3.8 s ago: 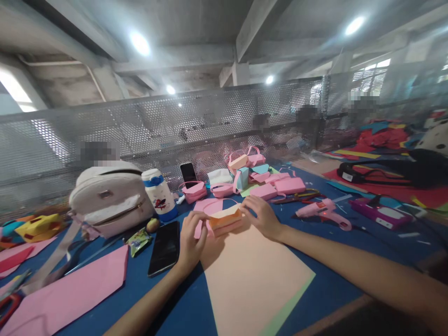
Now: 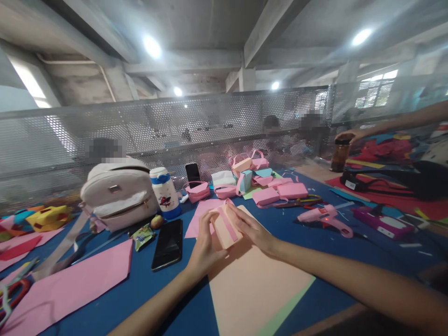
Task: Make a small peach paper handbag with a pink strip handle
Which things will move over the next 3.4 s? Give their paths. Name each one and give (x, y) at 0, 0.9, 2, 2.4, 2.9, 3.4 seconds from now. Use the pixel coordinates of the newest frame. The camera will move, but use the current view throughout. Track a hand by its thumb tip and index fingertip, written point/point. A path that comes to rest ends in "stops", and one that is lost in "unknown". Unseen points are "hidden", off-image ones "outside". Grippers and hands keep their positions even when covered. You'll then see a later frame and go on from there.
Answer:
left hand: (228, 243)/(217, 214) (229, 248)/(232, 218) (231, 247)/(231, 216) (230, 245)/(226, 213) (231, 243)/(221, 214) (232, 241)/(219, 214)

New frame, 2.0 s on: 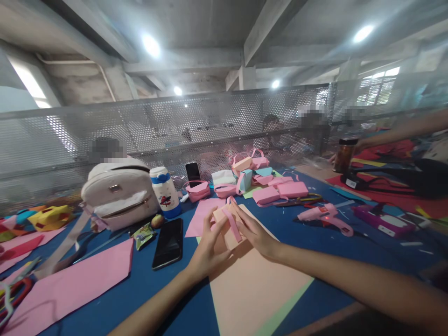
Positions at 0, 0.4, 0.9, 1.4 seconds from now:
left hand: (231, 246)/(230, 215) (230, 244)/(225, 212) (231, 241)/(220, 213) (231, 240)/(219, 213)
right hand: (235, 221)/(233, 198) (235, 223)/(229, 201) (238, 226)/(227, 204) (236, 223)/(225, 205)

